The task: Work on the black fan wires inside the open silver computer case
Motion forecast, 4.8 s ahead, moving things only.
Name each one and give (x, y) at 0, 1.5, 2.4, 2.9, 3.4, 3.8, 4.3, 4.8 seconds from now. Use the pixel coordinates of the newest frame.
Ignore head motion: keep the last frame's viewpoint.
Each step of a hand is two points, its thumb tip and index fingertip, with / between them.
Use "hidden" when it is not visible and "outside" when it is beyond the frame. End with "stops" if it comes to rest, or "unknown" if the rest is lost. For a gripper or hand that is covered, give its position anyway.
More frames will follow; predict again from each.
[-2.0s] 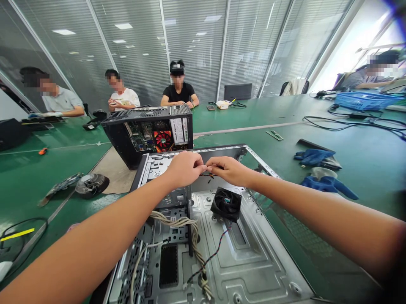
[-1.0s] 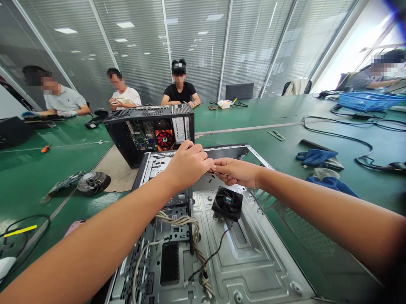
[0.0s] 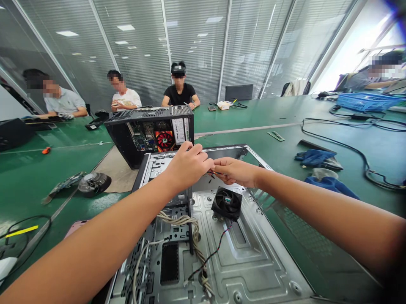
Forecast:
right hand: (207, 168)/(214, 174) (208, 169)/(212, 175) (210, 166)/(211, 174) (210, 167)/(212, 174) (210, 165)/(211, 172) (210, 170)/(212, 172) (210, 176)/(213, 170) (209, 176)/(220, 177)

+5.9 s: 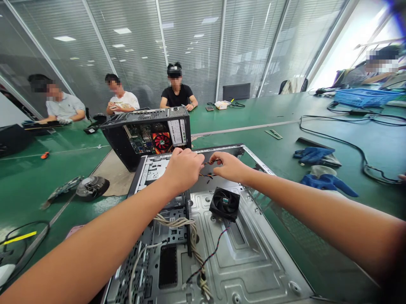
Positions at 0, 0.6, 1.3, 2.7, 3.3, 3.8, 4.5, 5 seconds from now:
thin twisted black and orange wires: (207, 167) (207, 166) (208, 163) (204, 159) (205, 158) (207, 161) (206, 166) (207, 165)
left hand: (201, 165)/(198, 166) (200, 163)/(196, 164) (197, 154)/(192, 157) (191, 157)/(187, 158) (195, 161)/(191, 162) (196, 156)/(194, 159) (202, 163)/(198, 165) (205, 164)/(199, 165)
right hand: (216, 171)/(210, 165) (214, 168)/(209, 160) (208, 166)/(216, 173) (213, 148)/(214, 156) (215, 143)/(222, 157) (208, 157)/(206, 166) (206, 163)/(208, 171) (205, 163)/(210, 172)

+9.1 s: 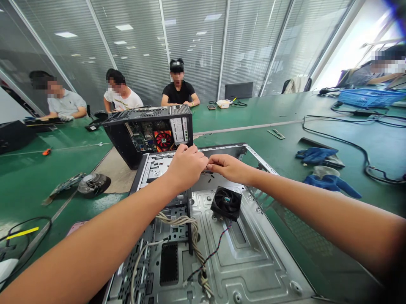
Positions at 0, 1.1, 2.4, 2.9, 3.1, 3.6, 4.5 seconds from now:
right hand: (208, 167)/(210, 171) (210, 162)/(214, 170) (208, 168)/(212, 171) (208, 171)/(212, 174) (208, 171)/(210, 174) (210, 177)/(211, 175) (207, 169)/(213, 172)

